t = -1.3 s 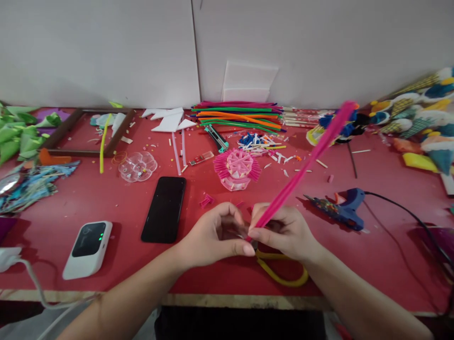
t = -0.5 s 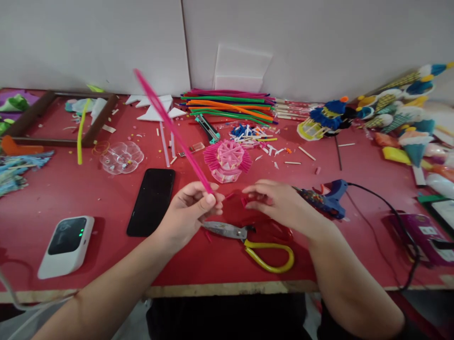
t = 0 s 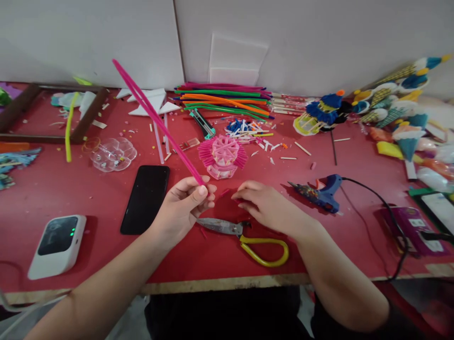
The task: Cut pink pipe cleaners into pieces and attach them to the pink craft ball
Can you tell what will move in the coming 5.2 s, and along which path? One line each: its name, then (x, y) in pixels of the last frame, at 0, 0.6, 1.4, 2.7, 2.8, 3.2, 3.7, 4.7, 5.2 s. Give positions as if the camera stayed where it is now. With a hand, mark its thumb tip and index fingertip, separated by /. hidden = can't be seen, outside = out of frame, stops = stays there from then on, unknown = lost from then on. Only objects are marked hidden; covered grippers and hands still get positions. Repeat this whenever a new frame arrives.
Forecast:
pair of long pink pipe cleaners: (159, 123) (150, 94) (199, 128) (198, 132) (204, 147) (189, 142) (204, 145) (174, 114) (244, 91)
left hand: (212, 191)/(204, 183) (213, 188)/(203, 185) (229, 204)/(220, 202) (229, 206)/(227, 206) (228, 204)/(225, 204) (225, 201)/(221, 199) (227, 206)/(226, 203) (229, 208)/(227, 210) (226, 211)/(222, 206)
right hand: (242, 202)/(229, 200) (240, 199)/(237, 205) (229, 205)/(224, 206) (229, 212)/(221, 217) (228, 212)/(220, 214) (229, 211)/(218, 210) (228, 215)/(219, 211) (227, 217)/(227, 207) (225, 209)/(222, 207)

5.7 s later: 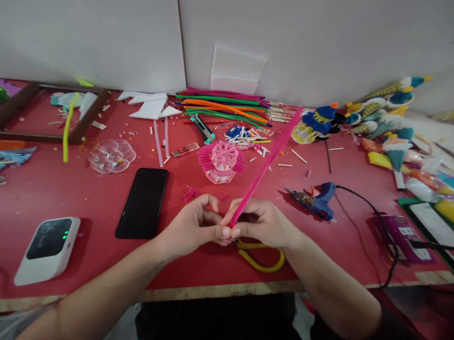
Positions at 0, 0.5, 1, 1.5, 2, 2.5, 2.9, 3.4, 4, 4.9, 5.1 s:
pair of long pink pipe cleaners: (265, 168) (280, 181) (295, 163) (275, 165) (291, 160) (275, 144) (264, 112) (254, 141) (278, 149) (259, 154) (258, 154)
scissors with yellow and red handles: (239, 242) (239, 242) (239, 242) (239, 242) (239, 242) (239, 242) (239, 242) (281, 229) (281, 237) stops
left hand: (238, 235)/(218, 215) (233, 235)/(227, 223) (235, 229)/(231, 208) (237, 228)/(226, 211) (235, 232)/(226, 228) (228, 217)/(215, 202) (221, 204)/(210, 191) (224, 208)/(220, 187) (229, 218)/(231, 200) (232, 223)/(231, 214) (231, 222)/(230, 217)
right hand: (228, 235)/(222, 230) (238, 226)/(235, 225) (227, 226)/(228, 225) (227, 223)/(226, 219) (226, 226)/(224, 226) (238, 221)/(235, 214) (265, 246)/(252, 236) (268, 248)/(287, 233) (267, 257)/(289, 241) (269, 257)/(301, 249) (270, 259)/(300, 251)

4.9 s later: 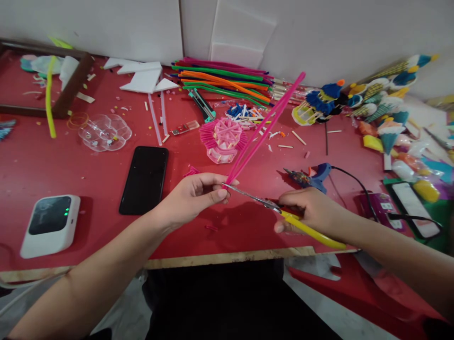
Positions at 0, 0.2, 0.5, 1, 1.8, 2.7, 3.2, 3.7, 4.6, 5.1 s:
pair of long pink pipe cleaners: (265, 127) (263, 127) (259, 128) (245, 124) (234, 128) (234, 129) hidden hidden hidden hidden
scissors with yellow and red handles: (279, 210) (280, 209) (280, 208) (275, 200) (271, 194) (270, 194) (274, 193) (261, 198) stops
short pink pipe cleaner pieces: hidden hidden hidden hidden hidden (219, 181) (211, 172) (188, 154) (174, 149) (173, 147)
left hand: (235, 197)/(233, 189) (234, 196)/(232, 192) (234, 198)/(232, 193) (232, 192)/(230, 185) (229, 189)/(224, 182) (227, 188)/(225, 181) (216, 174)/(214, 167) (192, 152)/(185, 147) (180, 147)/(173, 144) (178, 147)/(171, 144)
right hand: (268, 227)/(296, 221) (269, 228)/(295, 222) (270, 228)/(298, 221) (262, 217)/(291, 210) (261, 209)/(286, 205) (258, 207)/(284, 205) (264, 209)/(284, 203) (279, 203)/(268, 195) (221, 186)/(211, 183) (207, 179)/(197, 182)

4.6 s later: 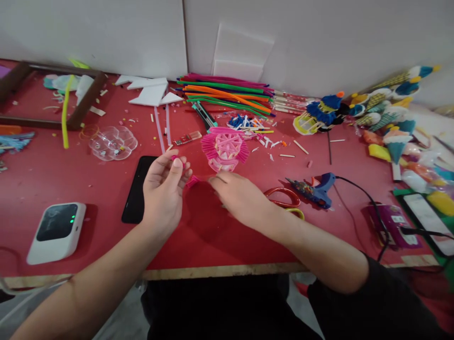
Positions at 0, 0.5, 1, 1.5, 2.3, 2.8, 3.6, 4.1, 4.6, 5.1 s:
pair of long pink pipe cleaners: hidden hidden (209, 129) (188, 135) (267, 128) (251, 131) (247, 126) (200, 95) (209, 103) (222, 112)
short pink pipe cleaner pieces: (177, 160) (176, 158) (181, 161) (180, 163) (215, 184) (212, 195) (219, 198) hidden hidden hidden
left hand: (183, 158)/(176, 155) (181, 158)/(174, 155) (188, 163)/(180, 155) (186, 163)/(180, 161) (218, 187)/(217, 182) (223, 196)/(221, 190) (228, 196)/(226, 199) (220, 183)/(216, 184) (221, 182)/(219, 182) (219, 179)/(217, 180)
right hand: (223, 195)/(213, 192) (209, 188)/(200, 190) (216, 141)/(214, 125) (188, 141)/(194, 135) (231, 165)/(213, 163) (218, 175)/(213, 183) (212, 173)/(202, 177) (204, 175)/(217, 173) (209, 173)/(221, 173) (204, 178)/(210, 176)

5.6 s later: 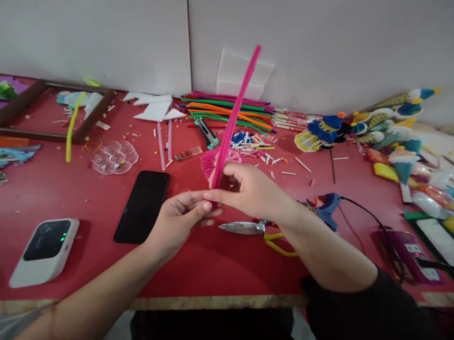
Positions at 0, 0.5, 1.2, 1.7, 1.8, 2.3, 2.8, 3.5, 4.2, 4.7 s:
pair of long pink pipe cleaners: (232, 121) (213, 135) (244, 118) (247, 108) (247, 109) (253, 133) (239, 124) (190, 133) (187, 144) (190, 144)
left hand: (217, 204)/(213, 200) (224, 213)/(197, 204) (219, 225)/(204, 199) (223, 211)/(221, 207) (224, 216)/(223, 214) (218, 232)/(229, 229) (222, 233)/(232, 231) (210, 203)/(208, 203) (211, 204)/(210, 206) (216, 211)/(216, 210)
right hand: (204, 193)/(213, 192) (210, 213)/(211, 210) (207, 216)/(214, 216) (212, 205)/(212, 209) (210, 207)/(210, 211) (208, 226)/(206, 228) (208, 228)/(206, 226) (208, 205)/(208, 211) (207, 212)/(200, 207) (208, 213)/(206, 215)

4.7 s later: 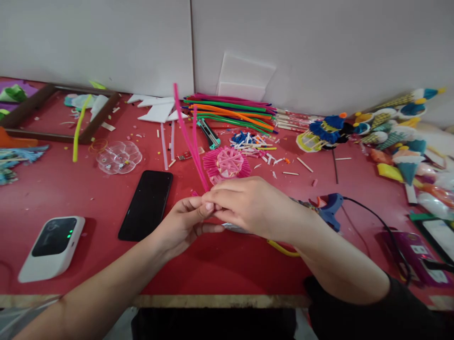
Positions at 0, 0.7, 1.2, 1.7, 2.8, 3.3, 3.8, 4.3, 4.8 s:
pair of long pink pipe cleaners: (193, 144) (194, 142) (181, 133) (238, 97) (258, 128) (262, 120) (265, 105) (274, 120) (282, 119)
left hand: (219, 208)/(219, 208) (214, 202)/(212, 206) (212, 200)/(214, 202) (214, 204)/(212, 225) (207, 230)/(206, 220) (205, 227)/(213, 218) (209, 216)/(220, 222) (215, 211)/(219, 227) (210, 207)/(207, 225)
right hand: (211, 211)/(208, 213) (208, 209)/(201, 205) (202, 217)/(192, 202) (204, 205)/(209, 212) (196, 208)/(200, 208) (197, 209)/(204, 204) (201, 210)/(207, 212) (203, 211)/(207, 214) (210, 206)/(208, 214)

